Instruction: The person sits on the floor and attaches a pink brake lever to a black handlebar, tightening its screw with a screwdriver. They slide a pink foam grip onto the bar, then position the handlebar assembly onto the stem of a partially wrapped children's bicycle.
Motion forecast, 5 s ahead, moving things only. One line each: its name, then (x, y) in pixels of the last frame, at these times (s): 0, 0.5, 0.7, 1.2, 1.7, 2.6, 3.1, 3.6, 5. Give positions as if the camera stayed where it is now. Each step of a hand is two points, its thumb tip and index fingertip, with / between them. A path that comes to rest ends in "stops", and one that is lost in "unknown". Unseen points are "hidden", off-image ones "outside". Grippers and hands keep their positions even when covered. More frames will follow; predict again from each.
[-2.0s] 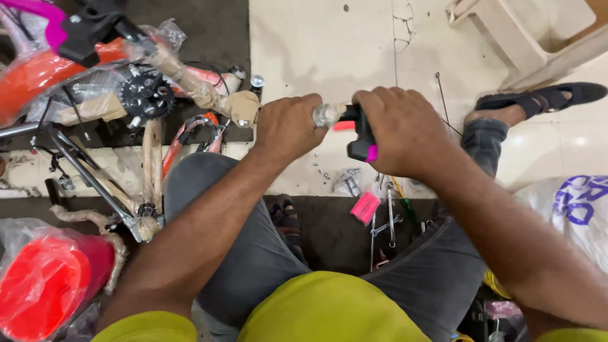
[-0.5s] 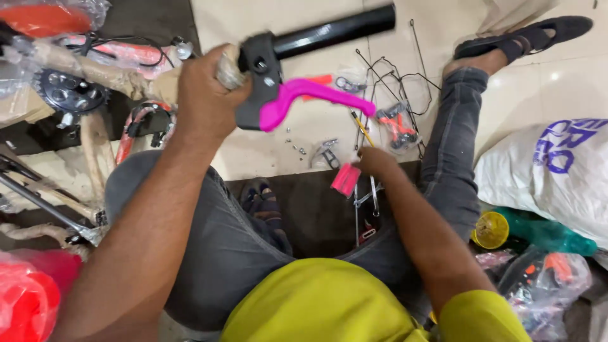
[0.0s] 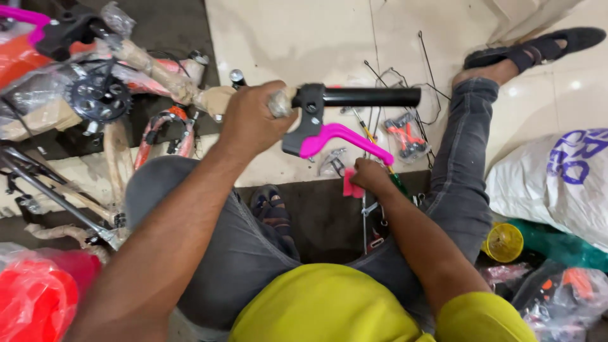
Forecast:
wrapped black handlebar with pink brake levers: (217, 101) (241, 115) (242, 115) (248, 115) (247, 107) (275, 105) (282, 94) (288, 99) (198, 94)
pink foam grip: (358, 184) (327, 124) (312, 124) (324, 109) (306, 136) (322, 117) (322, 105) (328, 123) (431, 148)
pink foam grip: (349, 181) (316, 126) (296, 125) (294, 117) (283, 119) (326, 89) (333, 82) (332, 99) hidden
small clear plastic bag: (353, 182) (326, 119) (307, 117) (308, 105) (296, 118) (326, 104) (328, 99) (330, 112) (266, 84)
left hand: (297, 112)/(287, 93) (306, 108)/(305, 92) (304, 104)/(300, 92) (297, 95)/(295, 93) (282, 92)/(285, 93) (305, 106)/(302, 100) (308, 93)/(305, 98) (313, 106)/(311, 104) (283, 96)/(265, 76)
right hand: (353, 179)/(358, 168) (327, 110)/(334, 76) (315, 110)/(326, 68) (317, 128)/(308, 92) (307, 167)/(308, 143) (346, 97)/(359, 110) (315, 129)/(321, 127) (342, 109)/(340, 92) (405, 151)/(420, 132)

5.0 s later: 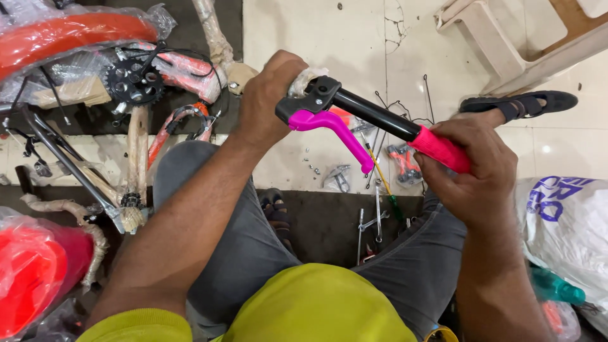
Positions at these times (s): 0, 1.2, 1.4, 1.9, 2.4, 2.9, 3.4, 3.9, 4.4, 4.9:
wrapped black handlebar with pink brake levers: (243, 78) (256, 82) (252, 84) (248, 100) (239, 105) (303, 88) (303, 92) (309, 99) (301, 100) (313, 105)
pink foam grip: (444, 151) (407, 142) (400, 137) (410, 118) (394, 115) (370, 43) (371, 58) (376, 63) (381, 84) (370, 145)
pink foam grip: hidden hidden hidden hidden hidden (331, 101) (363, 107) (359, 115) (361, 109) (379, 105)
small clear plastic bag: (309, 78) (325, 98) (323, 98) (322, 90) (318, 96) (337, 97) (370, 98) (361, 105) (366, 108) (380, 117)
left hand: (317, 92)/(307, 72) (333, 111)/(324, 90) (335, 111)/(323, 92) (328, 100)/(316, 85) (326, 104)/(313, 91) (316, 91)/(318, 91) (325, 92)/(325, 91) (335, 106)/(336, 100) (327, 101)/(332, 80) (340, 127)/(339, 111)
right hand: (420, 152)/(438, 135) (405, 151)/(416, 104) (435, 145)/(437, 77) (534, 142)/(492, 53) (582, 81)/(520, 54) (356, 107)/(348, 89) (387, 110)/(379, 99) (387, 100)/(379, 101) (359, 120)/(368, 101) (378, 123)/(397, 121)

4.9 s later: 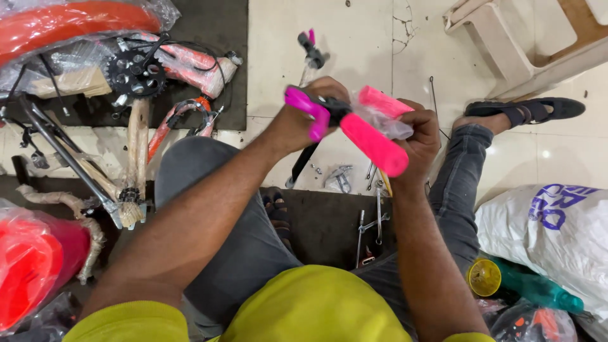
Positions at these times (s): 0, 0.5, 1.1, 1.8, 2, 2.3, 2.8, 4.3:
wrapped black handlebar with pink brake levers: (318, 103) (318, 111) (319, 105) (322, 111) (321, 111) (323, 114) (315, 111) (307, 127)
pink foam grip: (374, 144) (379, 113) (381, 97) (378, 107) (378, 99) (372, 115) (368, 106) (358, 78)
pink foam grip: (385, 104) (368, 110) (350, 116) (352, 105) (347, 123) (355, 98) (341, 126) (338, 117)
small clear plastic bag: (385, 116) (370, 116) (353, 117) (344, 130) (346, 130) (348, 129) (350, 130) (346, 140)
left hand: (344, 125)/(345, 109) (348, 118)/(346, 105) (344, 106)/(339, 95) (344, 117)/(341, 100) (346, 116)/(347, 95) (349, 120)/(351, 80) (341, 109)/(335, 97) (335, 108)/(330, 98)
right hand: (383, 122)/(403, 121) (384, 110)/(380, 104) (397, 97)/(403, 94) (354, 107)/(358, 104) (363, 116)/(368, 99) (360, 108)/(369, 103) (348, 121)/(354, 110) (343, 119)/(343, 107)

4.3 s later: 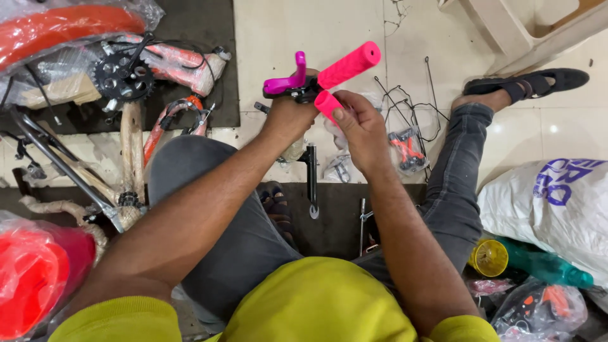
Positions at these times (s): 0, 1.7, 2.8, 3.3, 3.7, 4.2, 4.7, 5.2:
wrapped black handlebar with pink brake levers: (300, 119) (288, 132) (303, 133) (283, 65) (271, 134) (271, 130) (268, 139) (274, 139)
pink foam grip: (350, 66) (309, 102) (104, 44) (201, 134) (268, 196) stops
pink foam grip: (331, 107) (347, 122) (488, 94) (355, 46) (345, 76) (414, 30) (386, 34) (372, 43)
left hand: (327, 98)/(322, 88) (322, 110)/(320, 88) (233, 41)/(257, 37) (280, 64)/(261, 58) (303, 116)/(309, 78) (298, 102)/(309, 79) (303, 106)/(309, 82) (297, 113)/(308, 92)
right hand: (336, 109)/(336, 97) (597, 189)/(600, 159) (464, 98)/(466, 93) (346, 40)/(343, 33) (332, 81)/(329, 74) outside (438, 1)/(404, 4) outside/(379, 28)

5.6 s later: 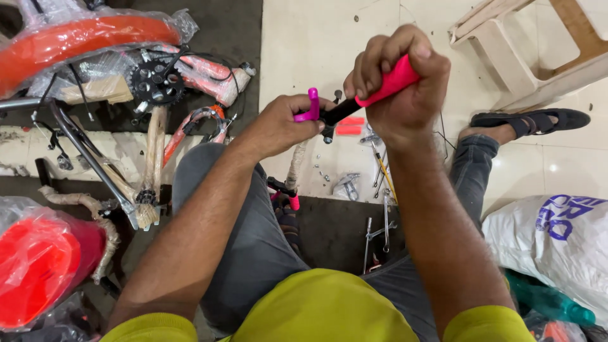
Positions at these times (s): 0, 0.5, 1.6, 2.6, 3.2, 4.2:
wrapped black handlebar with pink brake levers: (300, 149) (304, 151) (300, 157) (299, 126) (313, 110) (342, 162)
pink foam grip: (294, 201) (299, 198) (300, 198) (357, 200) (392, 187) (401, 267)
pink foam grip: (391, 81) (362, 103) (336, 118) (269, 31) outside (314, 38)
yellow screwdriver with green handle: (388, 181) hidden hidden (384, 199) (376, 182) (386, 206)
left hand: (321, 129)/(334, 112) (321, 133)/(328, 116) (324, 139)/(329, 109) (262, 62)/(249, 55) (252, 48)/(251, 46) (307, 87)/(309, 86)
right hand: (425, 46)/(393, 72) (388, 74)/(360, 94) (325, 79)/(329, 79) (376, 206)/(386, 203) (378, 205)/(381, 204) (384, 267)/(391, 243)

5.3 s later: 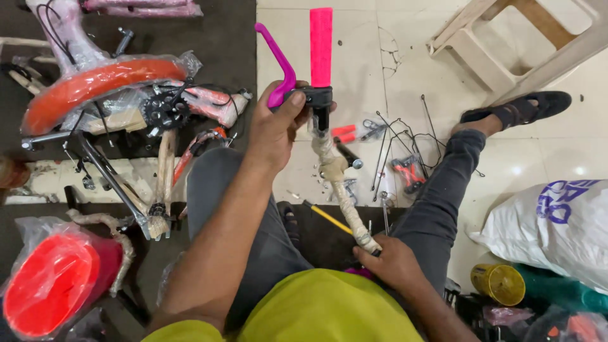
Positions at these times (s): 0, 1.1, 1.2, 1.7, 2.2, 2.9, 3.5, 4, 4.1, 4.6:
wrapped black handlebar with pink brake levers: (333, 168) (324, 174) (324, 175) (322, 178) (322, 176) (325, 178) (334, 176) (355, 178) (355, 179) (339, 181)
pink foam grip: hidden (410, 267) (409, 267) (404, 258) (402, 254) (406, 258) (413, 256) (434, 261) (436, 261) (422, 260)
pink foam grip: (321, 48) (308, 68) (307, 70) (304, 81) (304, 84) (305, 81) (308, 70) (337, 65) (335, 66) (310, 81)
yellow screwdriver with green handle: (340, 225) (345, 228) (344, 228) (372, 217) (386, 221) (382, 220) (398, 235) (402, 231) (405, 227) (405, 223)
left hand: (295, 95)/(299, 88) (302, 106)/(310, 97) (302, 107)/(310, 98) (300, 108)/(306, 101) (301, 108)/(307, 102) (302, 111)/(307, 103) (314, 113)/(322, 109) (340, 109)/(338, 105) (341, 112)/(337, 102) (316, 121)/(312, 117)
right hand: (357, 250)/(369, 248) (370, 244)/(378, 253) (371, 244)/(379, 252) (391, 238)/(393, 244) (413, 252)/(406, 249) (408, 252)/(398, 247) (403, 261)/(401, 255) (419, 267)/(415, 254) (420, 267)/(415, 254) (422, 263)/(416, 249)

